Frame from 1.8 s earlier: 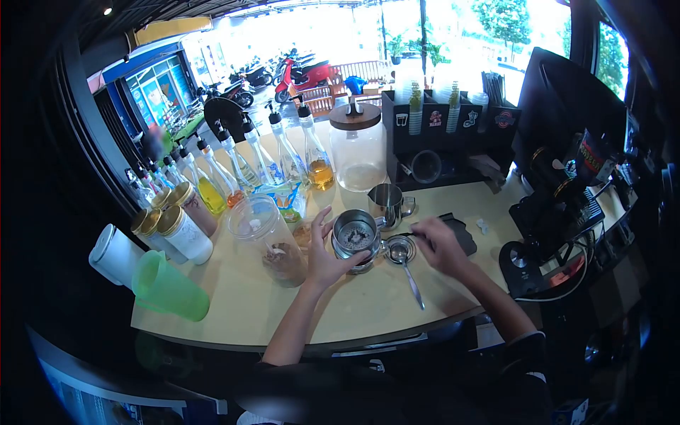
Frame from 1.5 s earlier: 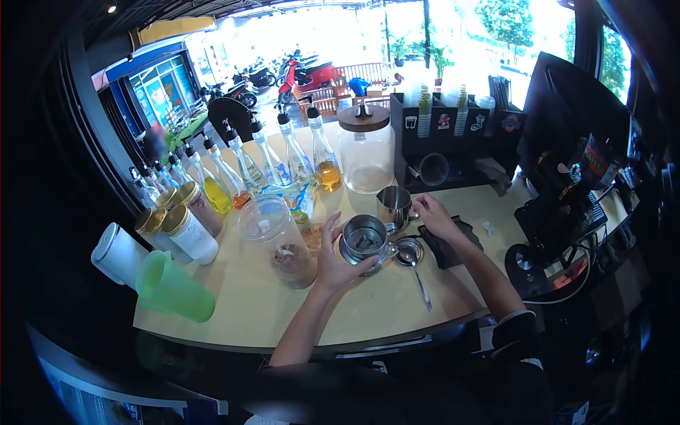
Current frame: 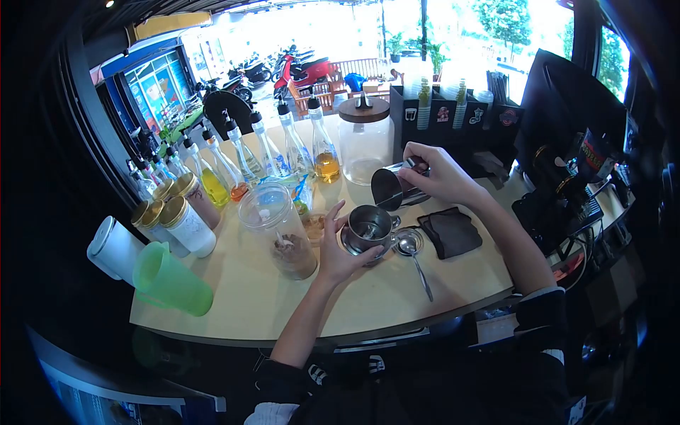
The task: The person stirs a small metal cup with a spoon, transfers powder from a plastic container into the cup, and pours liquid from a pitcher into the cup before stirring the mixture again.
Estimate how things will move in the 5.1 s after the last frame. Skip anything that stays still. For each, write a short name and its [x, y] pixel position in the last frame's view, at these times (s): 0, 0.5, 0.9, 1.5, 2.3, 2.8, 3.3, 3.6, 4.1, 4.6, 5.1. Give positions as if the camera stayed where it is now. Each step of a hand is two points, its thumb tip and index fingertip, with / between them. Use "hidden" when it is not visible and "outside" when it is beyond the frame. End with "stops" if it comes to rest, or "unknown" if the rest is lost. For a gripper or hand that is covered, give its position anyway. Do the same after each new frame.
small metal filter cup: [369, 227] [369, 228] [370, 228] [370, 228] [368, 229] [365, 228] [366, 229] [366, 227] [361, 219] [358, 213] [364, 221]
stainless steel pitcher: [398, 186] [398, 188] [396, 189] [384, 190] [396, 192] [395, 193] [397, 187] [399, 187] [412, 188] [405, 200] [402, 203]
left hand: [381, 247]/[342, 198] [381, 248]/[342, 198] [381, 248]/[341, 199] [381, 248]/[342, 199] [380, 247]/[340, 199] [377, 245]/[341, 200] [375, 248]/[342, 201] [374, 247]/[341, 201] [375, 236]/[334, 193] [371, 233]/[328, 185] [375, 240]/[335, 193]
right hand: [401, 169]/[412, 165] [400, 172]/[410, 170] [398, 177]/[409, 169] [385, 179]/[398, 168] [400, 179]/[411, 170] [399, 181]/[410, 171] [400, 178]/[411, 167] [403, 176]/[418, 171] [421, 166]/[428, 174] [421, 186]/[425, 194] [416, 198]/[419, 205]

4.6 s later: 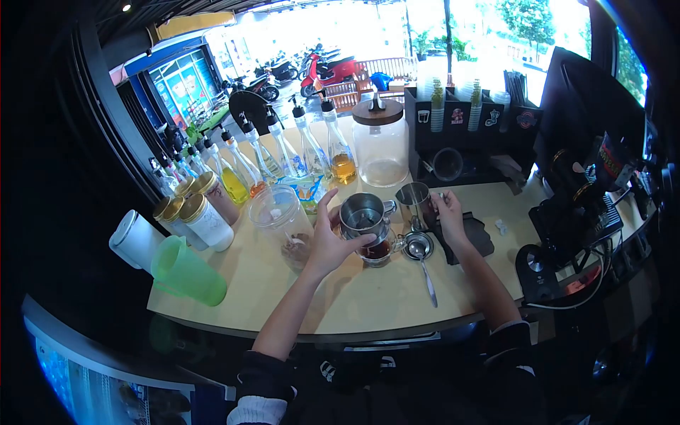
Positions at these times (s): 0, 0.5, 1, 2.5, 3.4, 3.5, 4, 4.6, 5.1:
small metal filter cup: [362, 216] [368, 224] [372, 226] [371, 234] stops
clear plastic powder container: [285, 227] [285, 227] [285, 227] [303, 230] [314, 230] [313, 230] [316, 231] [314, 230] [309, 228]
white plastic spoon: [293, 238] [293, 238] [293, 238] [295, 231] [309, 244] [307, 245] [305, 245] [300, 241] [303, 208]
left hand: [374, 235]/[336, 187] [379, 243]/[343, 196] [382, 247]/[346, 199] [282, 255]/[272, 223] [313, 267]/[287, 228] stops
right hand: [432, 190]/[436, 198] [427, 202]/[430, 209] [427, 203]/[429, 208] [268, 212]/[277, 209] [302, 239]/[299, 234] [299, 238]/[300, 233] [304, 226]/[303, 227] [296, 225]/[298, 227] [305, 197]/[298, 199]

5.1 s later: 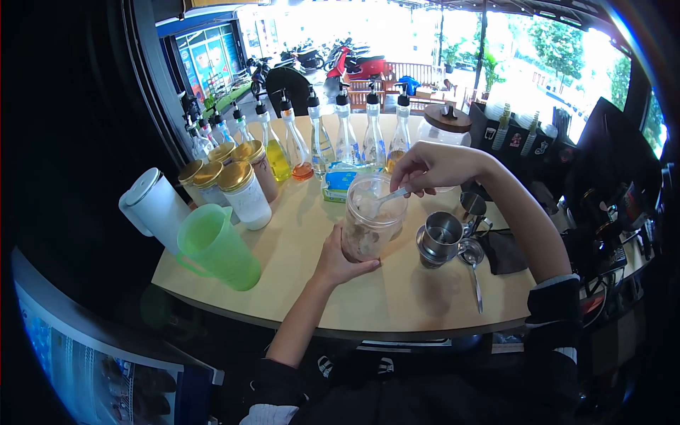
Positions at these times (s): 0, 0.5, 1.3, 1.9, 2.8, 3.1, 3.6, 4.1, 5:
stainless steel pitcher: [472, 209] [472, 209] [472, 209] [472, 209] [472, 209] [472, 209] [472, 209] [472, 209] [484, 215]
clear plastic powder container: [371, 220] [362, 218] [350, 216] [351, 216] [352, 215] [354, 214] [347, 210] [357, 209] [357, 209]
white plastic spoon: [385, 199] [414, 178] [472, 216] [473, 219] [467, 228] [417, 177] [347, 208] [349, 213] [353, 222]
left hand: [378, 260]/[354, 219] [378, 260]/[357, 220] [372, 259]/[354, 220] [374, 257]/[359, 223] [374, 255]/[360, 223] [375, 258]/[358, 220] [369, 251]/[344, 212] [431, 244]/[427, 226] [450, 254]/[436, 218]
right hand: [409, 188]/[396, 189] [453, 174]/[440, 172] [494, 222]/[491, 215] [496, 228]/[492, 221] [494, 238]/[488, 230] [458, 190]/[450, 181] [409, 177]/[397, 169] [494, 209]/[495, 212] [500, 215]/[500, 224]

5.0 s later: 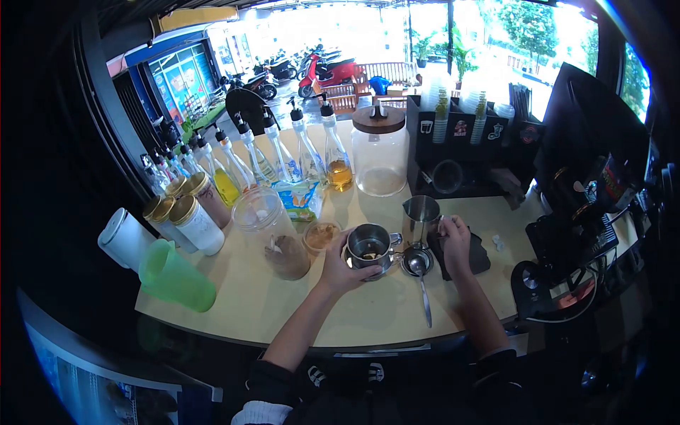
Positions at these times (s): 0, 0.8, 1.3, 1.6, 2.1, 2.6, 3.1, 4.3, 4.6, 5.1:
stainless steel pitcher: [421, 219] [405, 210] [390, 218] [388, 218] [386, 217] [385, 218] [383, 219] [387, 213] [388, 212] [383, 209]
right hand: [444, 215]/[444, 225] [416, 185]/[430, 190] [393, 190]/[410, 194] [389, 193]/[405, 193] [387, 193]/[402, 193] [384, 197]/[399, 195] [381, 200]/[398, 195] [386, 191]/[402, 190] [387, 189]/[404, 187] [381, 189]/[397, 187]

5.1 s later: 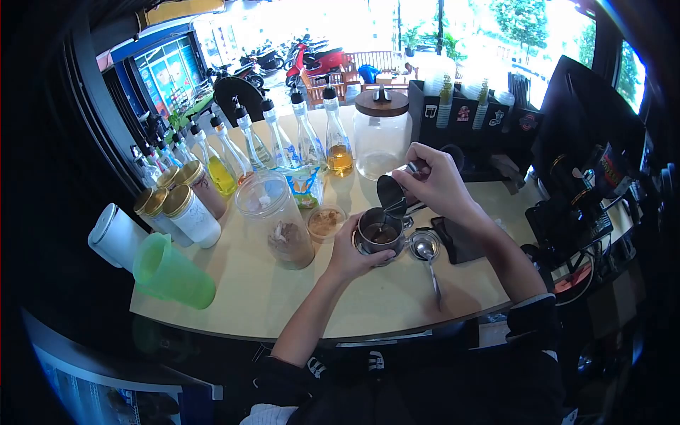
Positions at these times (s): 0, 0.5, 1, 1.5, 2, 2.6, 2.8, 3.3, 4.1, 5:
stainless steel pitcher: [398, 191] [398, 188] [399, 190] [396, 197] [402, 193] [388, 196] [390, 197] [402, 193] [412, 194] [411, 193]
right hand: [397, 170]/[412, 168] [396, 167]/[411, 165] [397, 168]/[411, 166] [394, 180]/[412, 174] [402, 171]/[416, 170] [386, 173]/[404, 169] [388, 179]/[407, 173] [402, 172]/[418, 170] [428, 177]/[431, 185] [439, 278]/[437, 275]

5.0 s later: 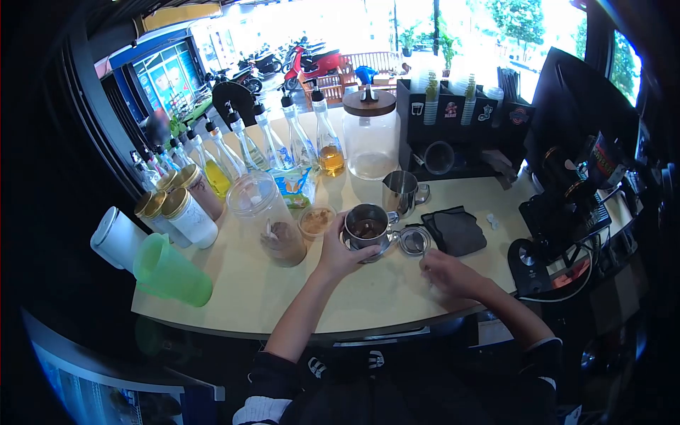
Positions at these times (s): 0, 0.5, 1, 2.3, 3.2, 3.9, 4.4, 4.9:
long metal spoon: [424, 259] [391, 194] [375, 208] [372, 214] [370, 214] [373, 221] [375, 227] [378, 226]
right hand: [427, 273]/[426, 270] [422, 187]/[417, 188] [387, 209]/[382, 204] [392, 232]/[384, 223] [390, 231]/[384, 222] [390, 235]/[384, 226] [395, 242]/[387, 232] [394, 241]/[390, 230]

